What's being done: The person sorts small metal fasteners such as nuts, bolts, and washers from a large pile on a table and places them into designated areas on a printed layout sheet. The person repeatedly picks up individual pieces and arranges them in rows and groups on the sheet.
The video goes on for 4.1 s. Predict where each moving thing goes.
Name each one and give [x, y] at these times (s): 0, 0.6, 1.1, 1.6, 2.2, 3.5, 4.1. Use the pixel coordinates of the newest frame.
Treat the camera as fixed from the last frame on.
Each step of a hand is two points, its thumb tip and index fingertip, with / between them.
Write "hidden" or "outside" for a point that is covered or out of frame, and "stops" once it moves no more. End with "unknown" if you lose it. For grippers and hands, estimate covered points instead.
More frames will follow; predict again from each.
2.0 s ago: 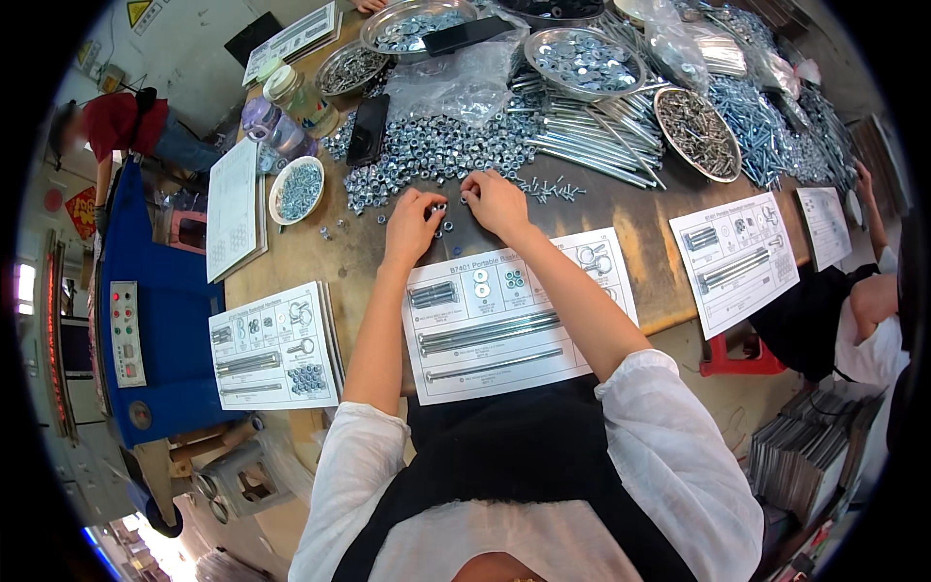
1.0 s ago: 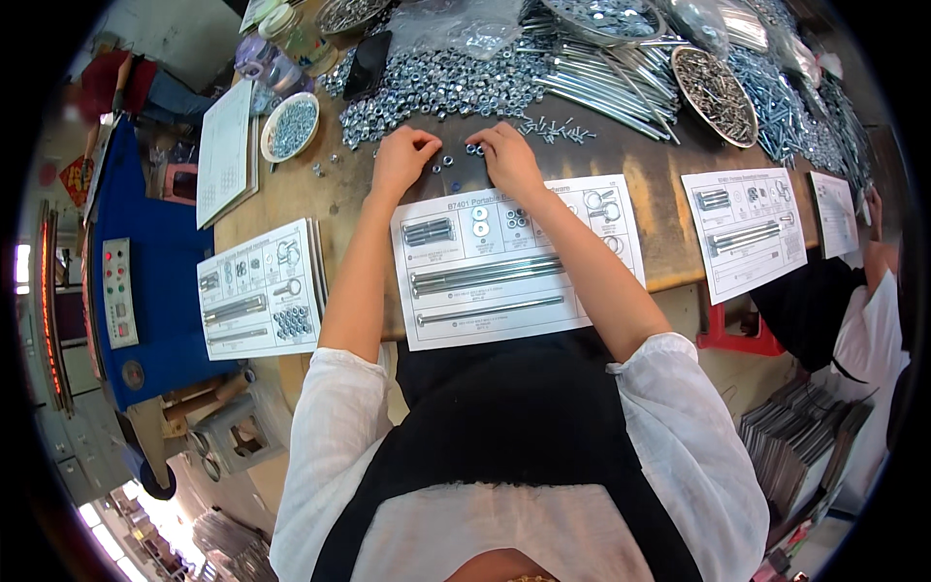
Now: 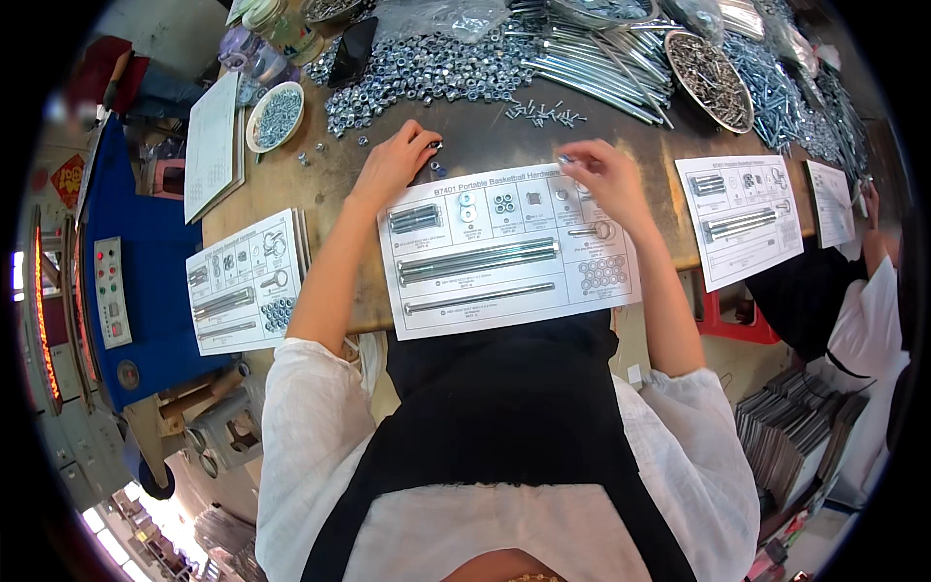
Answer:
small bunch of steel nuts: [433, 145] [585, 268] [594, 282] stops
small bunch of steel nuts: [566, 162] [618, 273] [618, 280] stops
small bunch of steel nuts: hidden hidden hidden hidden [436, 101] [430, 161] [423, 149]
small bunch of steel nuts: hidden hidden hidden hidden [452, 107] [447, 162] [472, 169]
left hand: [433, 151]/[436, 138] [576, 272]/[582, 256] [590, 295]/[588, 280] [575, 257]/[568, 238] [429, 127]/[435, 92] [428, 165]/[417, 170] [428, 157]/[423, 144]
right hand: [565, 170]/[563, 153] [618, 281]/[616, 265] [617, 288]/[616, 272] [628, 273]/[623, 255] [458, 105]/[452, 105] [451, 166]/[454, 160] [474, 169]/[477, 165]

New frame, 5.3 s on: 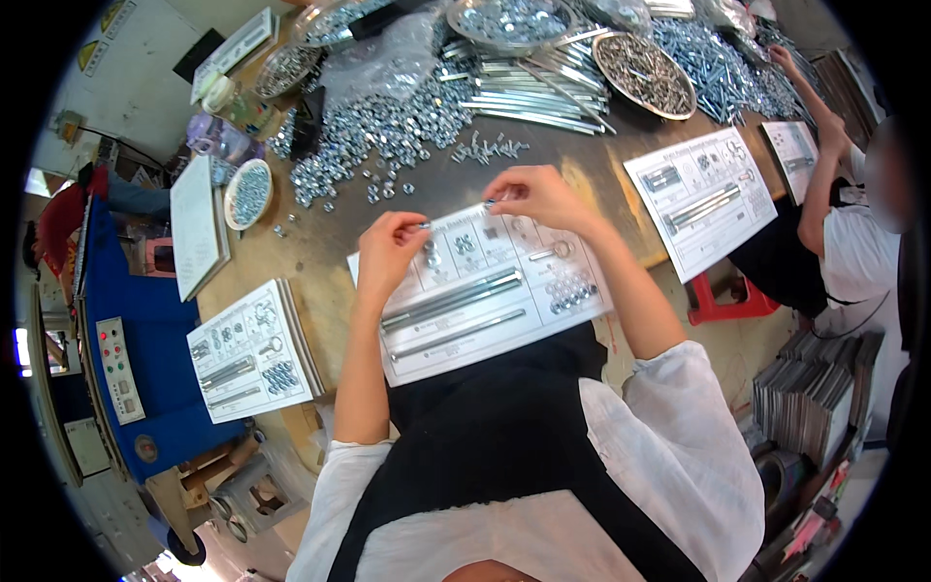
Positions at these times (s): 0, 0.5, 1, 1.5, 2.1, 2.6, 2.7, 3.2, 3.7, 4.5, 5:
small bunch of steel nuts: [425, 226] [556, 282] [561, 290] [557, 298] stops
small bunch of steel nuts: [490, 204] [570, 276] [577, 284] stops
small bunch of steel nuts: hidden hidden hidden hidden [384, 192] [363, 211] [365, 210] [383, 190] [385, 192] [545, 264] [544, 280]
small bunch of steel nuts: hidden hidden hidden hidden [388, 167] [406, 162] [401, 167] [404, 184] [412, 189] [578, 262] [567, 274]
left hand: [426, 236]/[422, 223] [550, 290]/[558, 279] [550, 299]/[563, 286] [388, 188]/[388, 176] [389, 197]/[378, 189] [368, 210]/[358, 214] [372, 208]/[360, 201] [383, 191]/[379, 184] [387, 200]/[382, 187] [545, 268]/[553, 253] [544, 288]/[553, 274]
right hand: [493, 212]/[489, 198] [580, 272]/[572, 265] [587, 277]/[580, 273] [486, 219]/[477, 216] [387, 173]/[390, 169] [420, 167]/[409, 163] [419, 170]/[406, 167] [411, 187]/[403, 174] [412, 197]/[409, 188] [584, 270]/[577, 256] [583, 269]/[576, 265]

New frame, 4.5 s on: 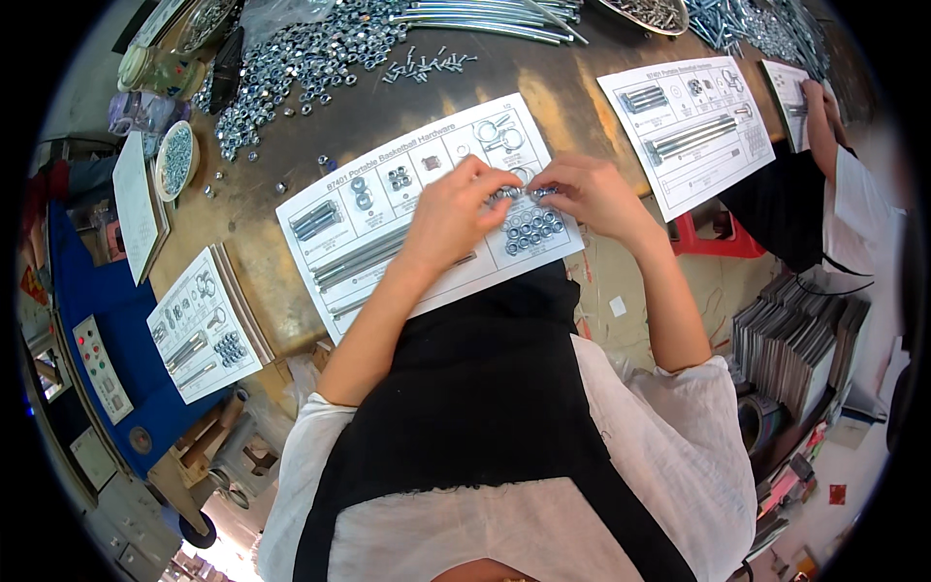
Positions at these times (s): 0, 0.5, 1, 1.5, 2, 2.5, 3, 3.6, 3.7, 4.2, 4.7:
small bunch of steel nuts: [503, 194] [511, 211] [521, 216] [509, 227] stops
small bunch of steel nuts: [541, 192] [533, 206] [538, 209] stops
small silver screws: hidden hidden hidden hidden [453, 64] [444, 152] [431, 153] [432, 163] stops
left hand: [500, 202]/[508, 184] [501, 224]/[510, 207] [511, 240]/[521, 193] [440, 144]/[437, 118] [382, 81]/[374, 80] [425, 160]/[429, 152] [419, 147]/[420, 143] [418, 89]/[407, 82] [418, 93]/[406, 87] [408, 115]/[405, 94] [427, 174]/[428, 138]
right hand: [548, 203]/[539, 186] [547, 201]/[538, 196] [552, 203]/[543, 198] [533, 143]/[524, 136] [456, 74]/[461, 69] [451, 160]/[459, 147] [440, 152]/[443, 146] [430, 81]/[424, 78] [433, 82]/[429, 78] [427, 78]/[428, 57] [457, 146]/[456, 136]

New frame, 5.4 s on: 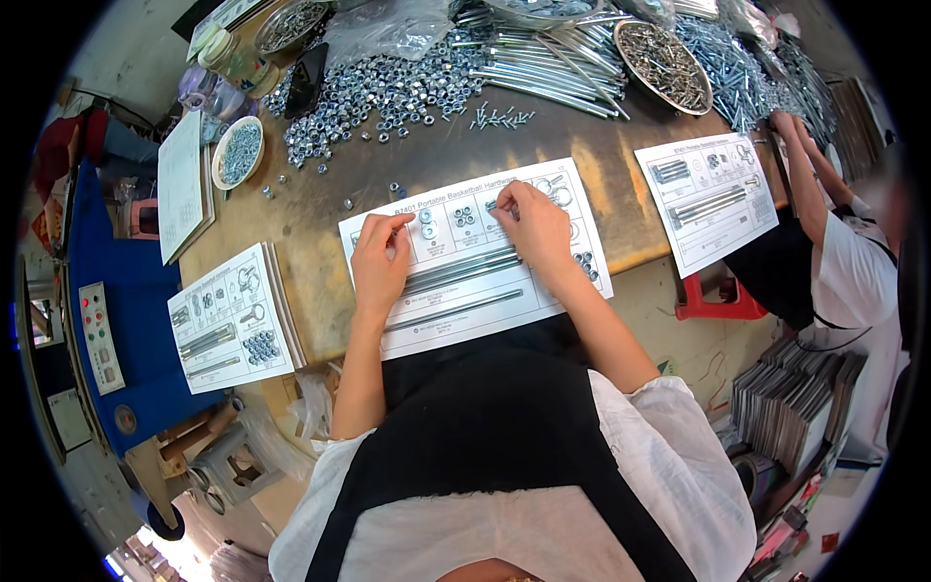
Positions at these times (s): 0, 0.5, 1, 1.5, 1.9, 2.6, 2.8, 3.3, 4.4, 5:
printed hardware layout sheet: [474, 260] [475, 261] [475, 251] [418, 252] [262, 294] [240, 319] [241, 318] [234, 326] [221, 323] [221, 323]
printed hardware layout sheet: [708, 201] [708, 201] [708, 201] [708, 201] [708, 201] [708, 201] [708, 201] [708, 201] [712, 196] [685, 191]
left hand: [404, 231]/[409, 217] [360, 334]/[351, 327] [382, 349]/[369, 318] [334, 369]/[318, 335] [209, 378]/[198, 356] [188, 381]/[182, 362] [192, 382]/[185, 361] [182, 351]/[183, 345] [246, 337]/[245, 328] [491, 291]/[498, 283]
right hand: [497, 214]/[506, 206] [587, 194]/[589, 176] [596, 192]/[590, 191] [566, 160]/[552, 153] [326, 214]/[322, 207] [276, 270]/[275, 265] [275, 270]/[277, 261] [279, 270]/[281, 264] [655, 164]/[653, 152] [724, 230]/[716, 225]

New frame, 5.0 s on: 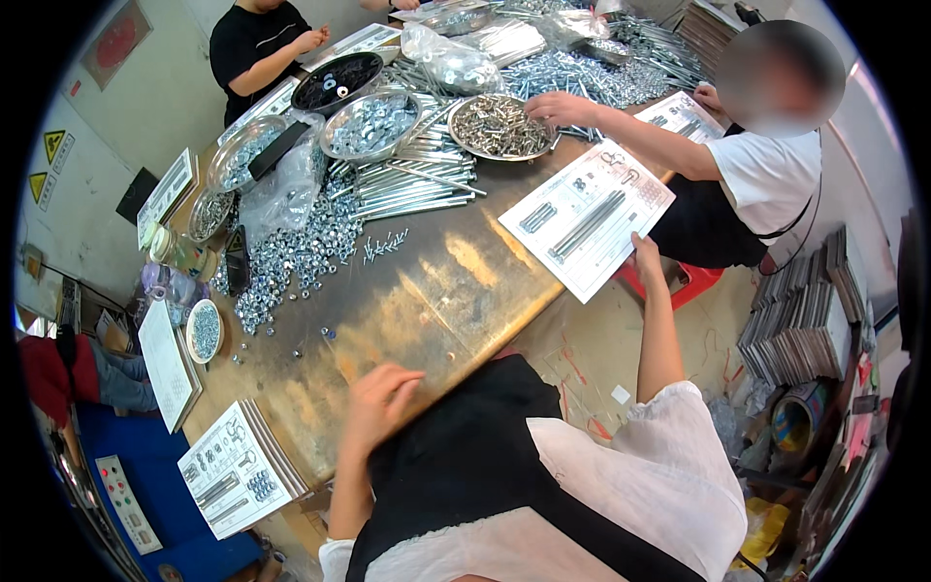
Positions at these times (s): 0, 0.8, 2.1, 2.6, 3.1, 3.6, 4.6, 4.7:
printed hardware layout sheet: [588, 218] [469, 329] [415, 354] [410, 360] stops
long steel bolt: hidden hidden [423, 174] [373, 387] [390, 411] stops
left hand: [416, 384]/[419, 376] [417, 437]/[434, 441] [354, 460]/[366, 466] [341, 456]/[346, 453] [368, 448]/[357, 434] [353, 433]/[347, 423] [314, 288]/[309, 294] [309, 289]/[307, 296]
right hand: [633, 231]/[625, 231] [509, 365]/[501, 362] [452, 178]/[452, 170] [415, 370]/[405, 363] [435, 377]/[429, 371] [446, 346]/[439, 340] [335, 289]/[330, 264] [334, 289]/[330, 263]

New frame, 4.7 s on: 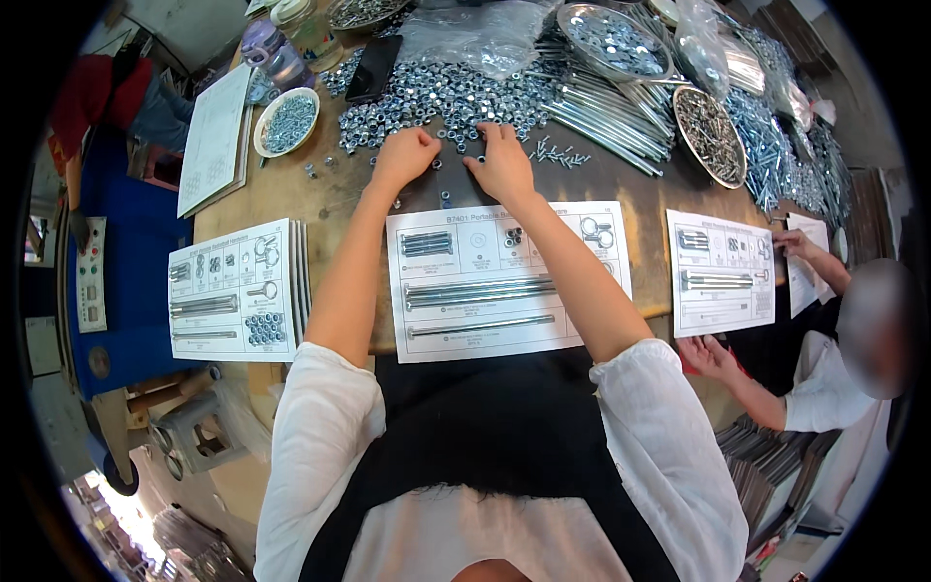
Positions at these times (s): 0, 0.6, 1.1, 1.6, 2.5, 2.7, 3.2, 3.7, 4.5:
small bunch of steel nuts: [436, 141] [449, 162] [461, 162] [612, 317] stops
small bunch of steel nuts: hidden [479, 168] [486, 166] [618, 303] [617, 316] [619, 315] [620, 315] hidden hidden
small bunch of steel nuts: hidden hidden hidden hidden hidden hidden hidden [461, 140] [433, 164]
small bunch of steel nuts: hidden hidden hidden hidden hidden hidden hidden [476, 137] [466, 166]
left hand: [439, 142]/[429, 148] [456, 168]/[450, 145] [458, 167]/[461, 154] [592, 323]/[599, 310] [592, 331]/[597, 313] [594, 329]/[597, 313] [595, 304]/[595, 281] [452, 156]/[463, 134] [421, 169]/[427, 160]
right hand: [468, 159]/[481, 132] [481, 176]/[490, 161] [485, 174]/[487, 164] [620, 313]/[620, 296] [610, 324]/[611, 310] [611, 323]/[611, 308] [617, 308]/[617, 292] [476, 144]/[478, 129] [473, 168]/[469, 165]

